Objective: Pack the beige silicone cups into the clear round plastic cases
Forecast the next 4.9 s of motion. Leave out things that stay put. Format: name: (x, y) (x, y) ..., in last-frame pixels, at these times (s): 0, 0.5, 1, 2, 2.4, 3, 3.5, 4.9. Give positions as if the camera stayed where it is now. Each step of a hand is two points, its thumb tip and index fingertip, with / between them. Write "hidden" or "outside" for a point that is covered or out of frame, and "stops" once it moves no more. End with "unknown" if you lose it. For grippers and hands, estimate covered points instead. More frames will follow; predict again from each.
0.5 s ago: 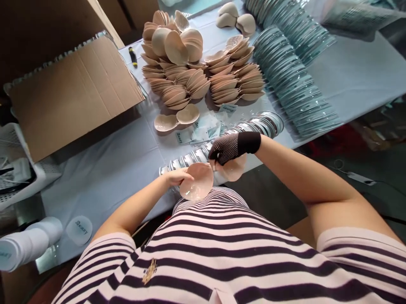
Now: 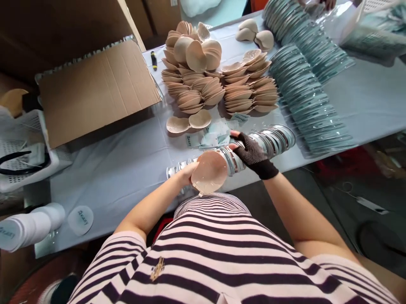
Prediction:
beige silicone cup pair: (210, 172) (211, 173) (203, 160) (210, 159) (211, 163) (249, 181) (227, 178) (223, 165)
white sachet with teal logo: hidden hidden (212, 134) (208, 158) (203, 164) hidden hidden hidden
left hand: (209, 159)/(215, 161) (210, 167)/(212, 157) (196, 153)/(198, 153) (204, 154)/(203, 149) (204, 166)/(202, 161) (223, 167)/(226, 167) (219, 170)/(222, 167) (218, 171)/(219, 166)
right hand: (226, 145)/(224, 135) (216, 147)/(215, 142) (212, 134)/(214, 136) (221, 158)/(228, 143) unknown

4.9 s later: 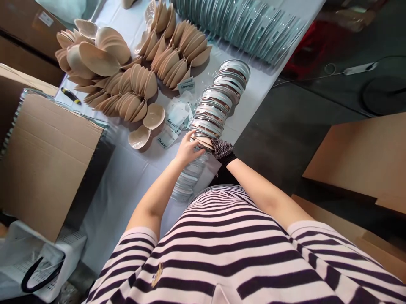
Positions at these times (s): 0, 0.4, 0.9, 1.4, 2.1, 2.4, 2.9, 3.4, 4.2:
beige silicone cup pair: (147, 127) (147, 127) (147, 127) (147, 127) (147, 127) (147, 127) (148, 129) (148, 128) (147, 142)
left hand: (203, 150)/(201, 146) (204, 152)/(201, 147) (205, 152)/(207, 147) (206, 152)/(209, 148) (209, 147)/(205, 143) (200, 138)/(200, 139) (161, 139)/(161, 136) (159, 135)/(160, 132) (141, 140)/(147, 142)
right hand: (210, 146)/(212, 142) (211, 145)/(212, 146) (210, 147)/(207, 145) (213, 146)/(213, 148) (209, 146)/(210, 150) (207, 149)/(215, 149) (162, 129)/(152, 120) (170, 137)/(165, 135) (145, 133)/(149, 135)

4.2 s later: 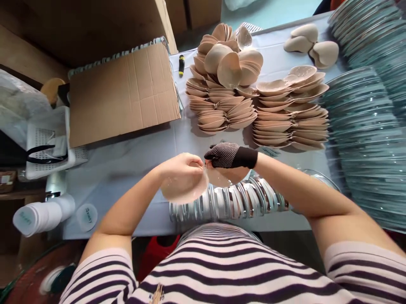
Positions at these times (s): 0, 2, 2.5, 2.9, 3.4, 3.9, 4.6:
beige silicone cup pair: (205, 178) (199, 258) (191, 251) (181, 251) (198, 218) (192, 221) (182, 213)
white sachet with teal logo: (212, 176) (212, 176) (212, 176) (212, 176) (212, 176) (216, 163) (187, 207)
left hand: (201, 171)/(202, 173) (200, 243)/(200, 241) (190, 240)/(200, 230) unknown
right hand: (208, 165)/(207, 166) (205, 237)/(205, 234) (205, 236)/(204, 236) (174, 223)/(170, 213) (207, 194)/(207, 195) (210, 180)/(205, 171) (195, 205)/(197, 201)

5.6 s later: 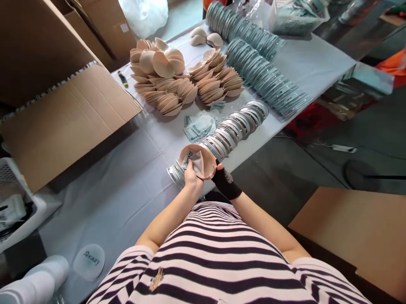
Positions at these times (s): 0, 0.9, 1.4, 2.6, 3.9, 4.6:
beige silicone cup pair: (198, 161) (203, 156) (206, 159) (214, 161) (212, 161) (208, 162)
left hand: (190, 159)/(195, 156) (193, 156)/(199, 153) (207, 164)/(204, 160) unknown
right hand: (214, 160)/(205, 151) (210, 159)/(213, 147) (214, 163)/(211, 159) (220, 169)/(220, 160) (217, 166)/(215, 158) (212, 167)/(211, 156)

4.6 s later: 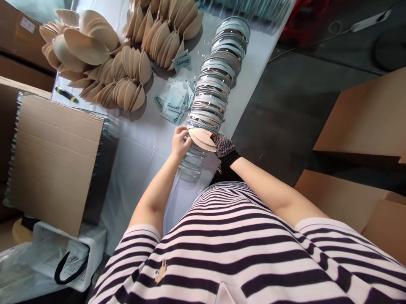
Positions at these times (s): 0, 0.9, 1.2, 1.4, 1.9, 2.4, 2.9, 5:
beige silicone cup pair: (203, 139) (202, 135) (202, 132) (202, 132) (203, 131) (205, 127) (204, 128) hidden
left hand: (189, 137)/(191, 134) (195, 137)/(194, 135) (196, 138)/(196, 132) (197, 139)/(197, 129) (197, 138)/(197, 133) (205, 137)/(203, 134) (206, 136)/(204, 134) (144, 93)/(146, 92)
right hand: (209, 142)/(203, 131) (210, 137)/(208, 132) (211, 134)/(211, 133) (210, 135)/(210, 137) (210, 134)/(210, 134) (207, 133)/(208, 135) unknown

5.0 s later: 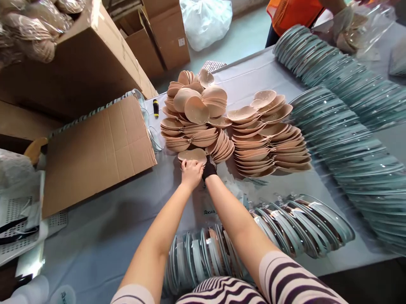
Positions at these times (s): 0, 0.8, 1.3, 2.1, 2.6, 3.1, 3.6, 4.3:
stack of beige silicone cups: (206, 150) (189, 168) (179, 179) (177, 178) (174, 187) stops
beige silicone cup pair: hidden hidden hidden hidden hidden (178, 205) (178, 254) outside

